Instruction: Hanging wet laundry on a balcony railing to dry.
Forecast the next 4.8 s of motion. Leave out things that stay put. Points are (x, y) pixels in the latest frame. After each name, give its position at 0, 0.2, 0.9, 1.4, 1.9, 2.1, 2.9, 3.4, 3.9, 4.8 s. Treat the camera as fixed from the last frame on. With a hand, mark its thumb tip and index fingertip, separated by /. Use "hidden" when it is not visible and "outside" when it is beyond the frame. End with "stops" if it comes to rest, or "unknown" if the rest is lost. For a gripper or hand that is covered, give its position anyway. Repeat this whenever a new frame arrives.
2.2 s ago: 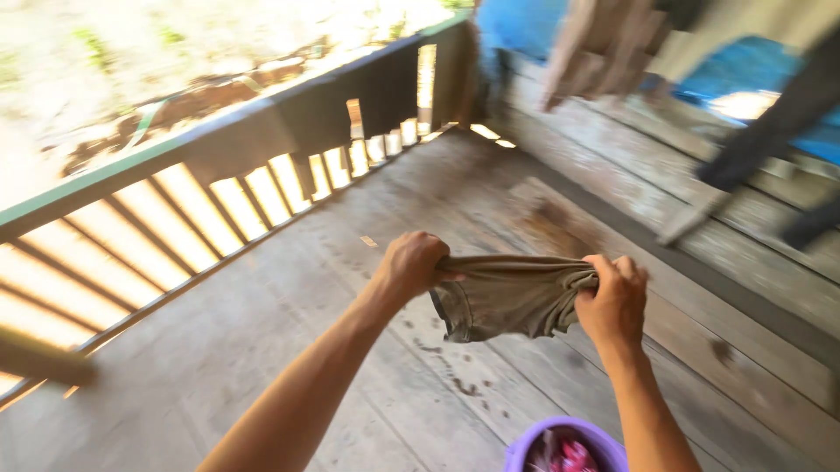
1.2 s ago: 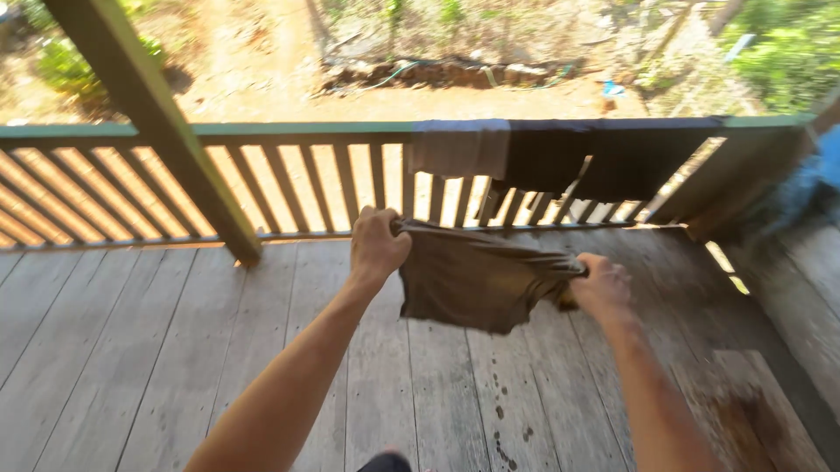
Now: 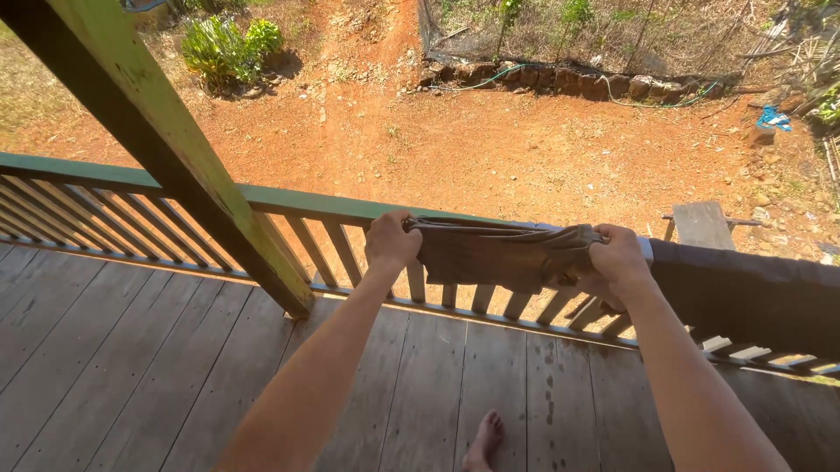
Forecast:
olive-brown garment: (499, 256) (499, 212) (470, 146) (425, 152) (434, 168) (429, 190) (429, 190) (429, 190) hidden hidden
left hand: (412, 231)/(412, 221) (417, 205)/(418, 195) (419, 180)/(415, 189) (400, 185)/(396, 190) (414, 191)/(406, 182) (421, 194)/(415, 187) (464, 182)/(465, 177) (610, 219)/(617, 211) outside unknown
right hand: (591, 246)/(582, 235) (574, 225)/(566, 217) (534, 197)/(536, 199) (515, 212)/(513, 213) (510, 208)/(517, 208) (494, 204)/(502, 198) (525, 212)/(527, 210) (669, 280)/(674, 273) outside unknown

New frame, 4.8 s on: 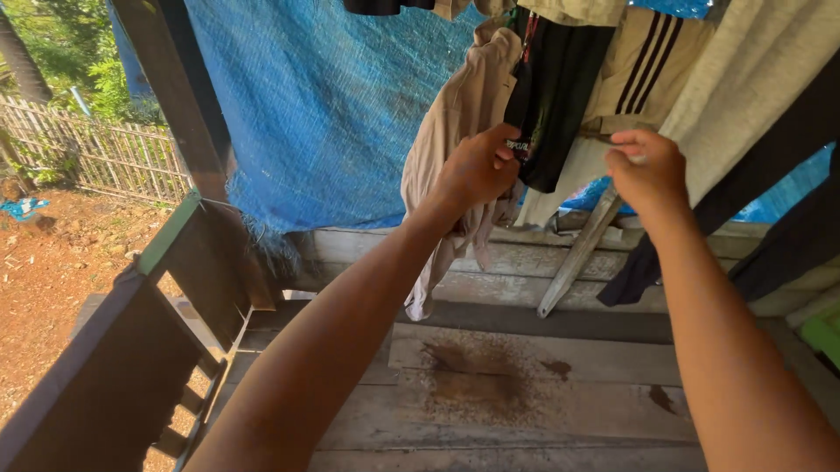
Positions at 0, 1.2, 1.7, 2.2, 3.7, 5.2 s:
light grey sweatpants: (735, 98) (735, 98) outside outside (711, 66) (663, 209)
right hand: (611, 154)/(613, 141) outside outside outside (700, 98)/(706, 68) (726, 98)/(727, 92)

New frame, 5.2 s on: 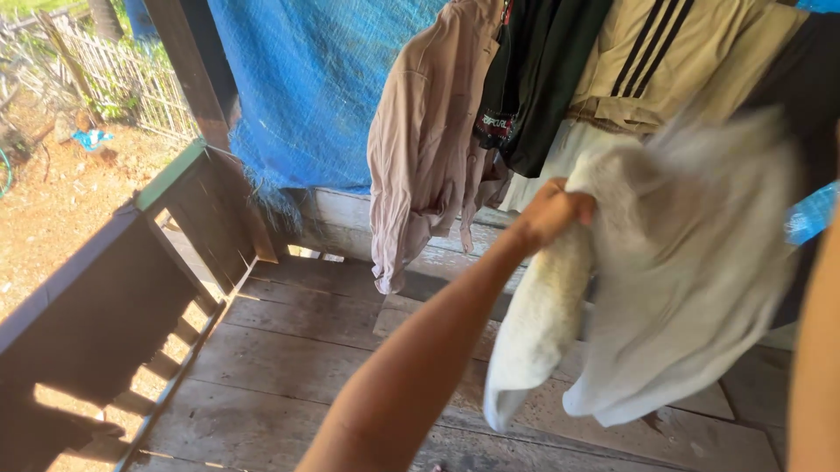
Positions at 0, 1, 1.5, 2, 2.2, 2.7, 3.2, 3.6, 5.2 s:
light grey sweatpants: (656, 262) (265, 369) (74, 421) (5, 409) outside outside outside hidden hidden
left hand: (587, 217)/(589, 218) (212, 313)/(249, 307) (30, 400)/(60, 386) (6, 389)/(1, 386) outside outside outside unknown
right hand: (770, 139)/(775, 131) (282, 318)/(276, 332) (110, 270)/(105, 273) outside outside outside outside unknown

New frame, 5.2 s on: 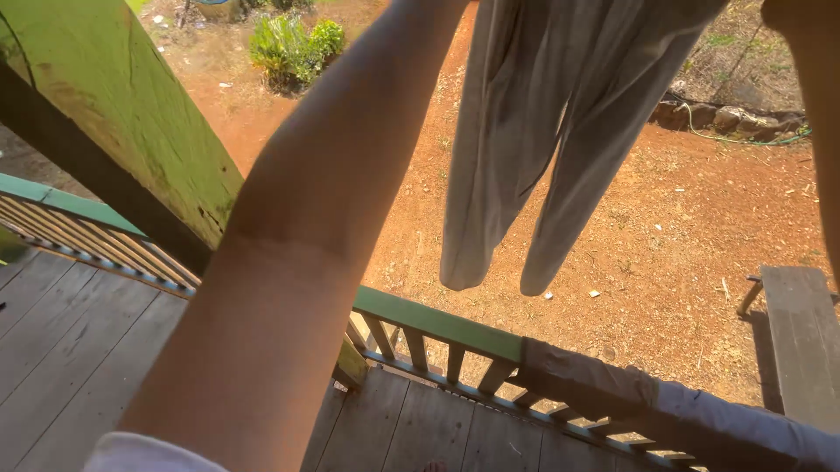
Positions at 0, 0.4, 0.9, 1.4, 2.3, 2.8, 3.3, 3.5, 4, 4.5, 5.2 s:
light grey sweatpants: (564, 105) (492, 208) (451, 282) (431, 357) (439, 358) (448, 369) (448, 369) (448, 369) hidden hidden hidden
left hand: (506, 12)/(517, 0) (464, 141)/(470, 130) (420, 240)/(427, 226) (371, 395)/(384, 375) (411, 400)/(414, 380) (443, 376)/(446, 344) (555, 391)/(560, 364) (609, 423)/(615, 396) outside outside unknown
right hand: (713, 22)/outside (596, 149)/(579, 139) (528, 248)/(519, 244) (484, 422)/(480, 412) (486, 441)/(489, 416) (514, 409)/(524, 382) (628, 447)/(646, 425) outside outside outside unknown

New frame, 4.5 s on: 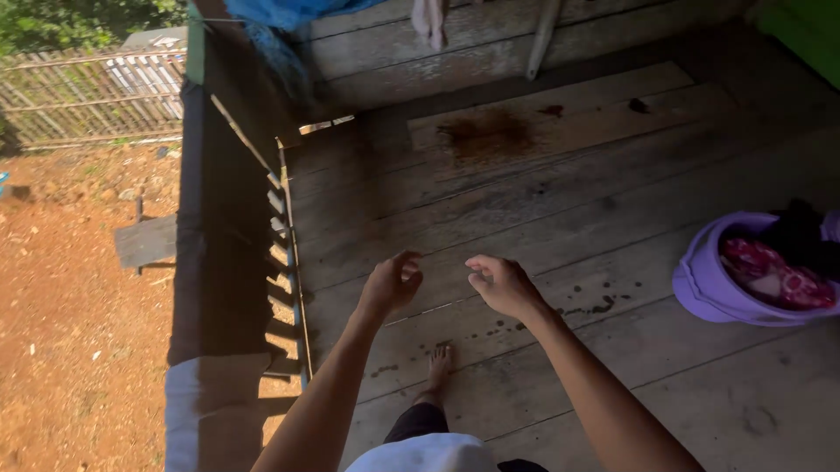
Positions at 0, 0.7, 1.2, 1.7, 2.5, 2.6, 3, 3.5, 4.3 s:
left hand: (419, 274)/(420, 257) (628, 260)/(634, 248) (708, 276)/(716, 265) outside outside outside outside outside outside
right hand: (472, 275)/(470, 263) (705, 293)/(705, 284) (775, 319)/(776, 313) outside outside outside outside outside outside

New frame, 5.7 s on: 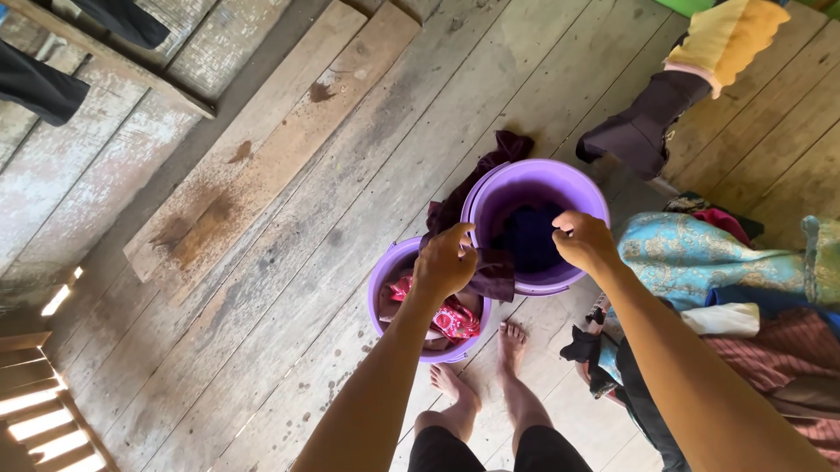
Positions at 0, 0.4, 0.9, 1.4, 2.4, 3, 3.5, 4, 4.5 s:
blue garment: (530, 239) (530, 239) (530, 239) (552, 210) (575, 238) (572, 243) (587, 233) (616, 218) (577, 243)
dark maroon garment: (479, 266) (479, 266) (479, 266) (479, 266) (479, 266) (479, 266) (479, 266) (450, 270) (453, 301)
left hand: (471, 252)/(470, 225) (471, 265)/(471, 246) (504, 230)/(505, 217) (511, 220)/(508, 215) (542, 304)/(523, 227) (540, 297)/(528, 233) (499, 297)/(490, 264) (471, 316)/(472, 283) (457, 340)/(452, 342)
right hand: (558, 232)/(556, 223) (563, 244)/(564, 238) (540, 237)/(546, 216) (536, 222)/(549, 208) (636, 224)/(634, 215) (635, 229)/(618, 213) (657, 223)/(644, 196) (647, 219)/(645, 187) (575, 251)/(581, 235)

